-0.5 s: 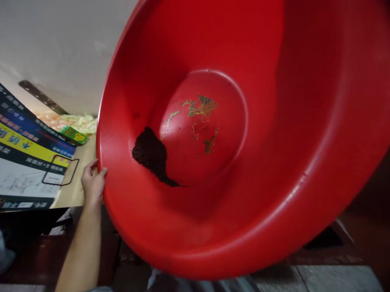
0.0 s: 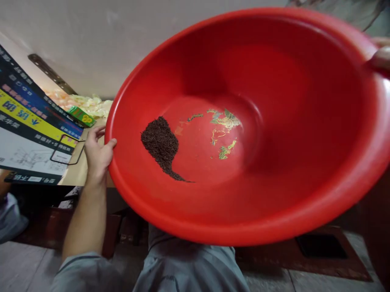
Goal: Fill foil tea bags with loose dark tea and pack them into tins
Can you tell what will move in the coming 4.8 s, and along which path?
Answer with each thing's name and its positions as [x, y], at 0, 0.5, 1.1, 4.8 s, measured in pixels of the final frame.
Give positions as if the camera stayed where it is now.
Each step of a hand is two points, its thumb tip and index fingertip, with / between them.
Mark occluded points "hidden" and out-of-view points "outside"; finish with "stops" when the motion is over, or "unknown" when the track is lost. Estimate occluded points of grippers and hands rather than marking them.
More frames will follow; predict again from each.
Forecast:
large red plastic basin: [244, 130] [211, 144] [209, 137] [199, 130]
left hand: [115, 139]/[106, 127] [115, 125]/[107, 112] [123, 113]/[118, 98] [166, 168]/[177, 170]

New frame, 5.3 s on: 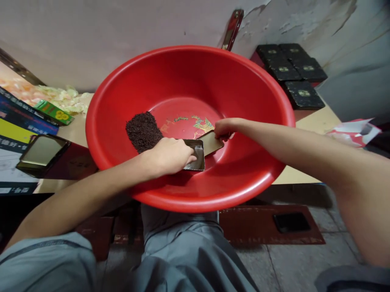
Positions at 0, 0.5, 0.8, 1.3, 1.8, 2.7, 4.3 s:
open red tea tin: [191, 156] [190, 157] [192, 156] [184, 170] [184, 170] [183, 159] [179, 152]
shiny metal tin lid: [200, 139] [208, 155] [208, 155] [208, 155] [208, 155] hidden hidden
thin silvery liner bag: hidden hidden hidden [179, 161] [184, 149] [184, 153] [179, 150]
left hand: [191, 157]/[184, 159] [183, 159]/[185, 160] [180, 154]/[182, 154] [182, 149]/[178, 149] [152, 147]/[158, 150] [161, 158]/[174, 141] [161, 157]/[165, 157]

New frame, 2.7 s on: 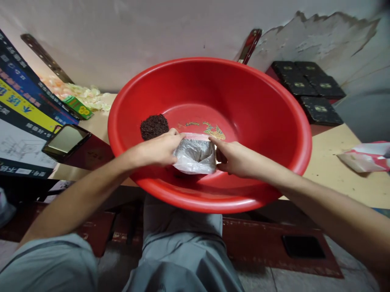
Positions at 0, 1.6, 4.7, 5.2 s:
open red tea tin: [195, 159] [190, 153] [190, 147] [190, 148]
thin silvery liner bag: [195, 154] [190, 152] [190, 146] [190, 146]
left hand: [173, 157]/[186, 142] [172, 156]/[175, 156] [177, 145]/[180, 141] [179, 165]/[185, 125]
right hand: [217, 164]/[204, 138] [205, 164]/[201, 159] [194, 147]/[188, 146] [197, 168]/[186, 145]

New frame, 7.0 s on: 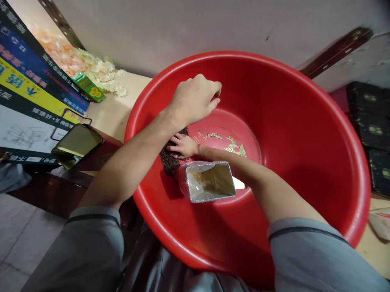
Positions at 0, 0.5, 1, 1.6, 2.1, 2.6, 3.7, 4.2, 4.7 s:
open red tea tin: [207, 181] [207, 181] [207, 181] [207, 181] [207, 181] [208, 179] [224, 135] [215, 137] [215, 137]
thin silvery liner bag: [210, 181] [210, 181] [210, 181] [210, 181] [210, 181] [211, 178] [227, 133] [219, 133] [219, 133]
loose dark tea leaves: [171, 156] [173, 153] [173, 151] [206, 175] [173, 156] [173, 156] [173, 156] [173, 156] [173, 145]
left hand: [214, 99]/[219, 99] [213, 103]/[219, 102] [210, 103]/[217, 101] [201, 92]/[210, 92] [199, 105]/[207, 103] [219, 154]/[220, 154] [208, 119]/[216, 119] [205, 115]/[206, 111] [208, 101]/[211, 99]
right hand: [170, 156]/[165, 148] [172, 157]/[167, 150] [167, 151]/[162, 144] [199, 184]/[191, 171] [202, 187]/[193, 185] [210, 172]/[213, 174] [209, 178]/[198, 168] [167, 169]/[176, 142] unknown

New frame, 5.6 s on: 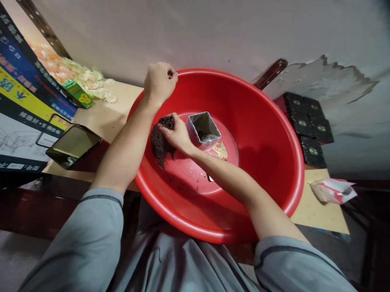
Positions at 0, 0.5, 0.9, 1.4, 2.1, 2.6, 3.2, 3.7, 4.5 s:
loose dark tea leaves: [166, 124] [217, 111] [218, 112] [164, 141] [164, 141] [167, 137] [166, 134] [166, 127] [217, 109]
left hand: [176, 76]/[179, 78] [178, 82]/[182, 85] [179, 88]/[183, 88] [178, 89]/[182, 90] [177, 85]/[182, 86] [182, 89]/[188, 91] [182, 93]/[186, 95] [175, 88]/[178, 90] [169, 84]/[174, 87]
right hand: [159, 125]/[161, 120] [207, 108]/[211, 106] [203, 113]/[212, 109] [213, 107]/[206, 119] [157, 167]/[166, 144] [156, 146]/[160, 134] [158, 141]/[159, 129] [155, 132]/[158, 129] [212, 106]/[216, 107]

